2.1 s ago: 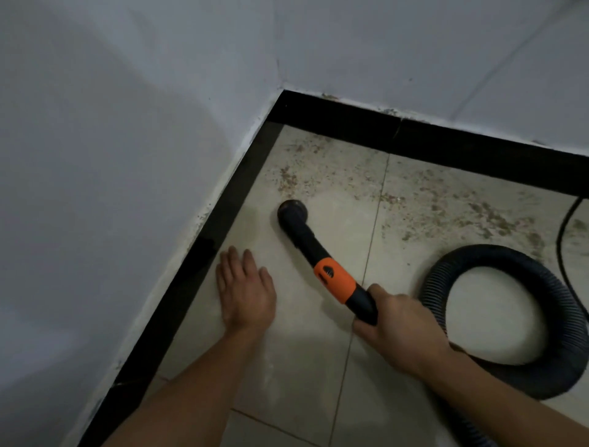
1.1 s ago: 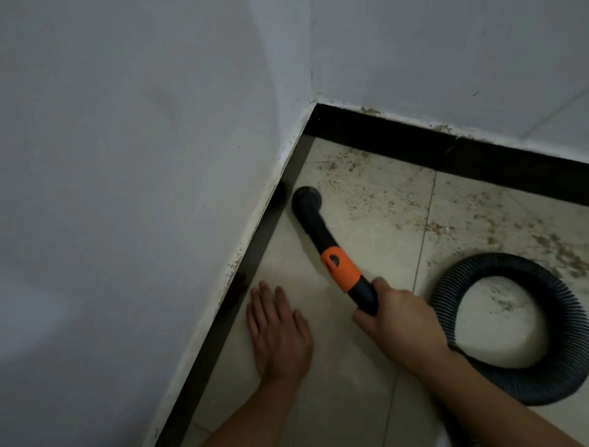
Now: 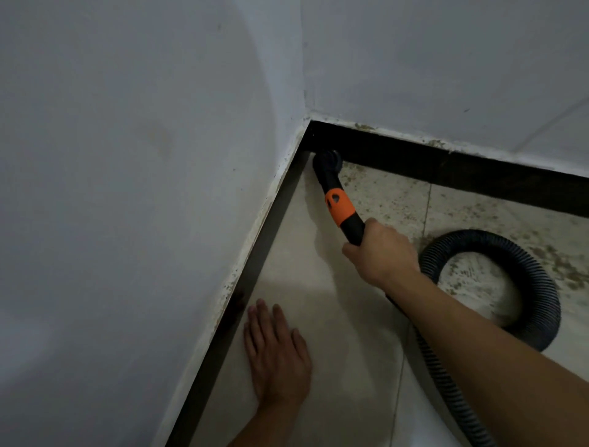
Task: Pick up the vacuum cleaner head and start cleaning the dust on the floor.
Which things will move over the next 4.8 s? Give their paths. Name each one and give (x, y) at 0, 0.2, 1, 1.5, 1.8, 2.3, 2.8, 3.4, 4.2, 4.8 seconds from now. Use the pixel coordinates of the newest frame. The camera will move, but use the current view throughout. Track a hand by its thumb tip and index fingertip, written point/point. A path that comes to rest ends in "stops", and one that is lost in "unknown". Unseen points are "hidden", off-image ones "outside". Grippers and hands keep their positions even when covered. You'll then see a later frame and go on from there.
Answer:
black and orange vacuum head with hose: (340, 206) (365, 217) (434, 241) (364, 230) (339, 209) (373, 283) (402, 265) (344, 294) (441, 319) (428, 270)
right hand: (345, 243)/(364, 235) (369, 253)/(388, 250) (431, 285)/(450, 286) (368, 271)/(385, 269) (342, 248)/(359, 241) (371, 331)/(395, 331) (402, 308)/(421, 303) (359, 341)/(376, 331) (447, 369)/(471, 371) (431, 317)/(449, 317)

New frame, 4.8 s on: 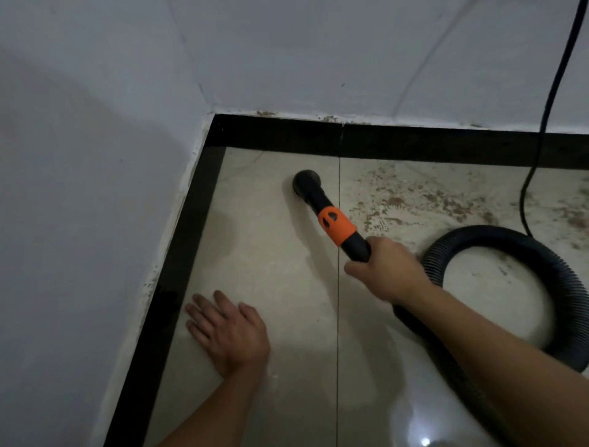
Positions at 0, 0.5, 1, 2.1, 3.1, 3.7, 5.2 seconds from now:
black and orange vacuum head with hose: (337, 226) (371, 272) (427, 430) (464, 327) outside (418, 277) (409, 202)
left hand: (242, 311)/(218, 302) (243, 312)/(219, 301) (249, 329)/(230, 309) (308, 340)/(289, 315) (309, 340)/(290, 317) (310, 281)/(292, 265) (309, 272)/(292, 260)
right hand: (347, 267)/(361, 262) (383, 320)/(402, 318) outside (471, 378)/(486, 368) outside (430, 321)/(446, 317) (419, 238)/(432, 235)

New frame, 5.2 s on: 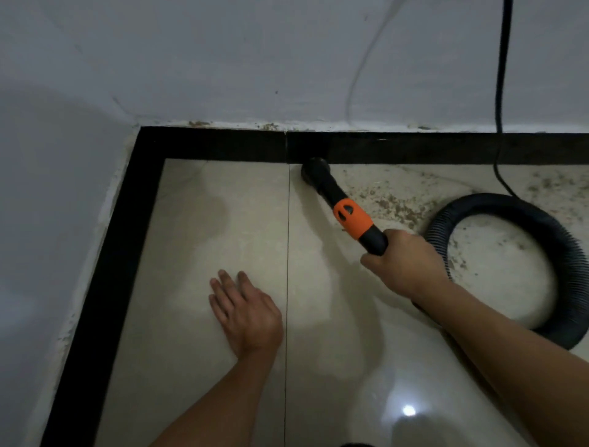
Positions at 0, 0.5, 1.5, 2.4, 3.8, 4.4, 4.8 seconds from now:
black and orange vacuum head with hose: (352, 218) (379, 243) (410, 313) (355, 290) (219, 335) (434, 397) outside
left hand: (256, 295)/(241, 281) (257, 294)/(240, 281) (258, 297)/(240, 283) (257, 296)/(241, 282) (208, 351)/(193, 333) (208, 362)/(189, 341) (301, 346)/(288, 317)
right hand: (363, 257)/(377, 253) (391, 280)/(408, 274) (420, 357)/(438, 354) (367, 332)/(387, 323) (244, 385)/(260, 373) outside outside

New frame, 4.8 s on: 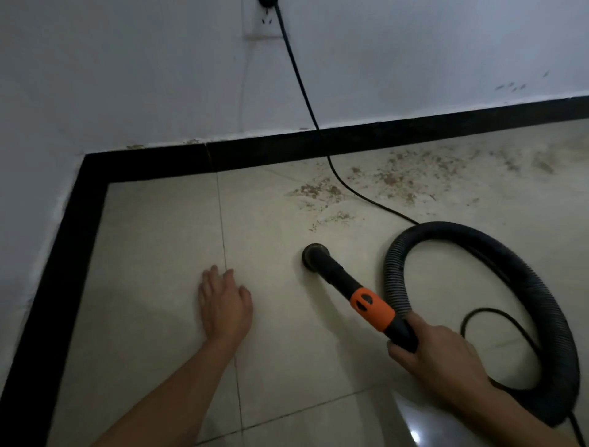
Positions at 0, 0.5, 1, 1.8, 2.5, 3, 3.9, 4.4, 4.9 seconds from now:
black and orange vacuum head with hose: (372, 309) (387, 289) (381, 285) (345, 226) (321, 206) (363, 241) (336, 210) (343, 178) (313, 181)
left hand: (239, 289)/(226, 273) (260, 256)/(246, 245) (262, 256)/(247, 247) (261, 252)/(246, 246) (264, 253)/(249, 250) (273, 243)/(264, 229) (273, 226)/(260, 222) stops
right hand: (388, 341)/(403, 332) (399, 321)/(414, 315) (394, 315)/(406, 304) (356, 251)/(368, 245) (331, 230)/(343, 222) (368, 267)/(382, 262) (344, 234)/(355, 228) (347, 201)/(358, 196) (321, 201)/(333, 195)

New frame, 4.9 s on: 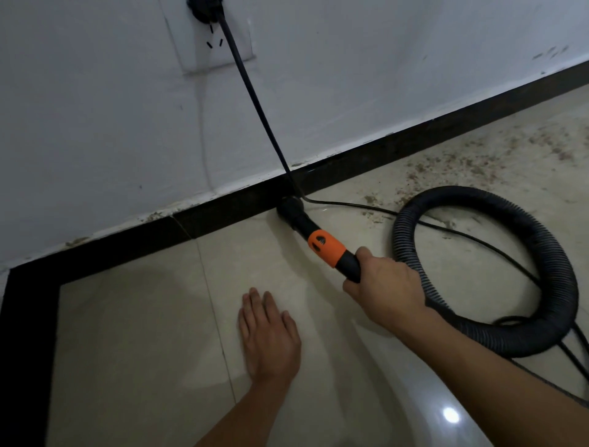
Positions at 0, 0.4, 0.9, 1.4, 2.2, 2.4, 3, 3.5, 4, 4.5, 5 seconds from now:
black and orange vacuum head with hose: (327, 248) (319, 269) (440, 312) (421, 287) (409, 244) (415, 247) (405, 225) (526, 346) outside (566, 314) outside
left hand: (282, 314)/(265, 302) (283, 315)/(265, 301) (284, 319)/(263, 304) (296, 311)/(271, 300) (295, 310)/(270, 298) (295, 308)/(271, 298) (296, 307)/(271, 298) (297, 312)/(270, 301) (340, 326)/(319, 304) stops
right hand: (343, 275)/(358, 264) (339, 297)/(352, 286) (453, 352)/(471, 343) (434, 327)/(449, 314) (418, 279)/(435, 269) (424, 282)/(442, 274) (413, 261)/(430, 250) (535, 403)/(572, 413) outside (561, 367)/(571, 371) outside

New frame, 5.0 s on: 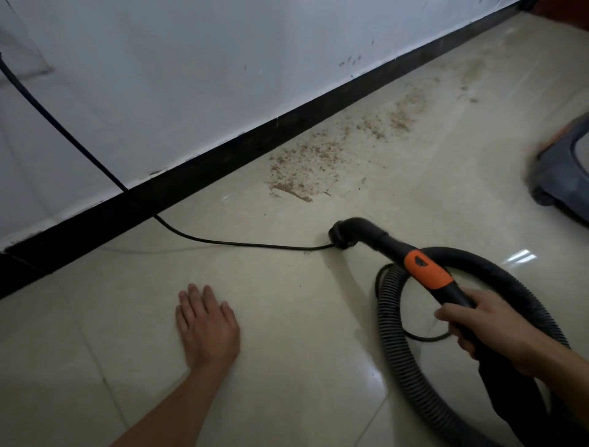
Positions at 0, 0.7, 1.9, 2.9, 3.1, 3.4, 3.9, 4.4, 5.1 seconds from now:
black and orange vacuum head with hose: (428, 270) (380, 279) (339, 232) (318, 215) (314, 194) (327, 179) (304, 162) (327, 193) (408, 214)
left hand: (223, 306)/(205, 296) (223, 310)/(204, 297) (242, 307)/(239, 292) (242, 219)/(222, 212) (242, 220)/(223, 213) (241, 221)/(223, 214) (242, 219)/(224, 214) (240, 217)/(222, 213) (264, 206)/(243, 200)
right hand: (433, 316)/(442, 317) (392, 323)/(400, 322) (341, 261)/(353, 266) (317, 234)/(328, 243) (311, 215)/(327, 224) (322, 198)/(332, 207) (301, 180)/(314, 188) (330, 216)/(342, 215) (401, 234)/(408, 244)

